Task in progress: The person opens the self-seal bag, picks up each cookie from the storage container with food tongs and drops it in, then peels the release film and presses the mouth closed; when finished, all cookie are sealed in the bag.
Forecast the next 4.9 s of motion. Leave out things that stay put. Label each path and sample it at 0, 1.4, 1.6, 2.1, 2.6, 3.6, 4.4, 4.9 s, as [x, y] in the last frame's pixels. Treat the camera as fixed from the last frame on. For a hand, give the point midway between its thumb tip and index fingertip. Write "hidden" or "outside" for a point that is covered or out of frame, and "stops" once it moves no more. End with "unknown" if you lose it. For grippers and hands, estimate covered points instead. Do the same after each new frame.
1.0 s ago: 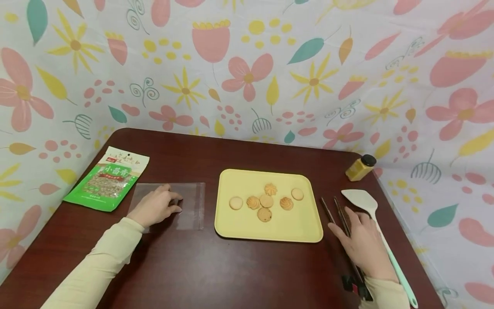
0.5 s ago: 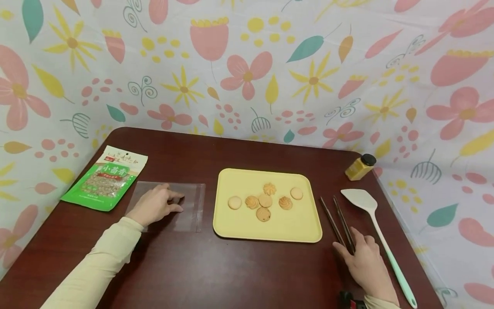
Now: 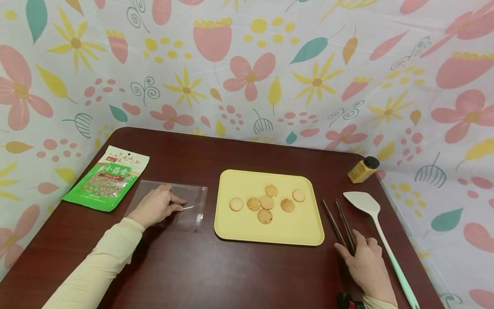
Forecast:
metal food tongs: [343, 230] [346, 215] [335, 209] [281, 214] [261, 217] [260, 216] [254, 210] [238, 211]
plain round cookie: [236, 204] [236, 204] [236, 204] [236, 204] [236, 204] [236, 205] [229, 198] [210, 200]
left hand: [192, 207] [195, 194] stops
right hand: [354, 237] [363, 229] [352, 221] [300, 222] [283, 222] [282, 224] [276, 218] [258, 216]

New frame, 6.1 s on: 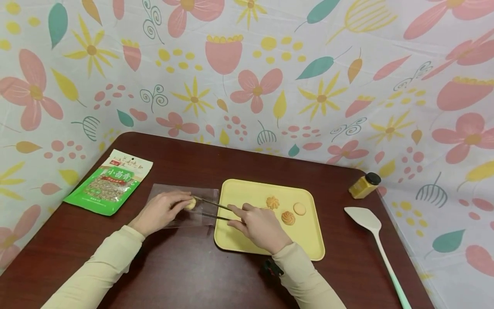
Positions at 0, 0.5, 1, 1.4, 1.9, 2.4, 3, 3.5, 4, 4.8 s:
metal food tongs: [218, 212] [214, 212] [209, 212] [208, 213] [206, 215] [207, 215] [209, 216] [223, 218] [251, 219] [289, 210]
right hand: [235, 216] [230, 217] [226, 217] [223, 217] [222, 217] [222, 218] [225, 219] [239, 222] [267, 224] [304, 218]

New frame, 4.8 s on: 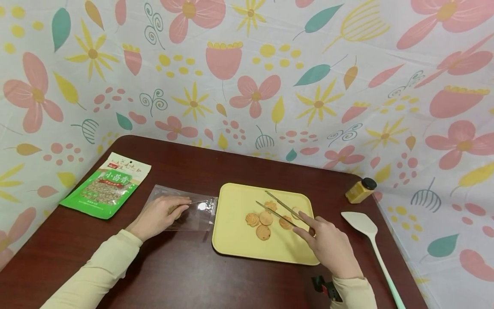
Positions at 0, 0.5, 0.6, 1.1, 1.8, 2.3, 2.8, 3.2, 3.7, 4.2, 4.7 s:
metal food tongs: [286, 214] [289, 215] [289, 215] [287, 217] [288, 218] [290, 219] [290, 219] [287, 217] [269, 216] [248, 221] [234, 225]
flower-shaped cookie: [271, 206] [271, 206] [271, 206] [271, 206] [271, 206] [271, 207] [270, 207] [266, 204] [246, 203] [223, 210] [209, 216]
right hand: [302, 221] [305, 221] [305, 221] [303, 222] [303, 224] [305, 225] [304, 226] [302, 224] [286, 225] [266, 229] [251, 231]

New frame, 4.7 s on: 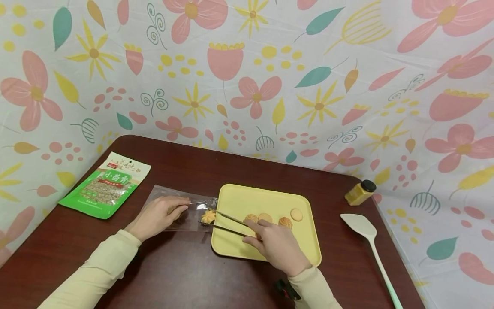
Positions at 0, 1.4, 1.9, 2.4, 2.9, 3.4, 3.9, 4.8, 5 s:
metal food tongs: [234, 226] [216, 222] [211, 221] [209, 220] [208, 220] [213, 222] [230, 224] [276, 229] [277, 233]
flower-shaped cookie: [208, 217] [190, 215] stops
right hand: [251, 232] [232, 226] [227, 225] [225, 224] [225, 224] [230, 227] [246, 229] [291, 235] [293, 238]

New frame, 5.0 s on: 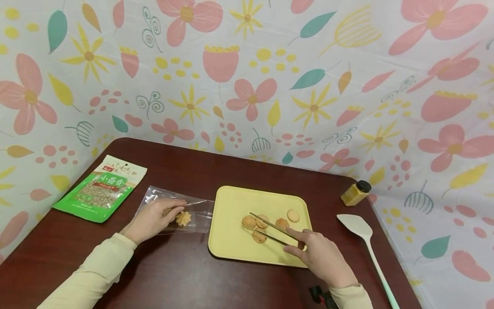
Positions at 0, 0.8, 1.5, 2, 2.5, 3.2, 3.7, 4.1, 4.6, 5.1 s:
metal food tongs: [274, 233] [274, 233] [262, 224] [244, 221] [231, 222] [221, 221] [217, 219] [215, 219] [212, 219] [210, 220]
ridged swirl cookie: [249, 221] [248, 221] [235, 211] [216, 211] [201, 214] [192, 214] [188, 212] [186, 212] stops
right hand: [290, 239] [290, 240] [282, 231] [263, 229] [248, 229] [236, 225] [233, 223] unknown

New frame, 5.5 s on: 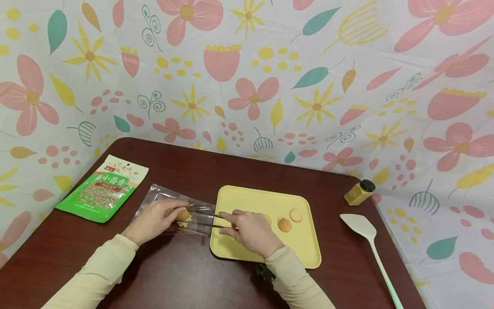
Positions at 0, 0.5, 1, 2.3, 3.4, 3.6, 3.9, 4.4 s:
metal food tongs: [210, 220] [209, 219] [207, 220] [219, 225] [251, 222] [259, 221] [271, 225] [282, 232]
right hand: [226, 224] [225, 224] [223, 223] [235, 229] [271, 228] [279, 229] [288, 231] [300, 241]

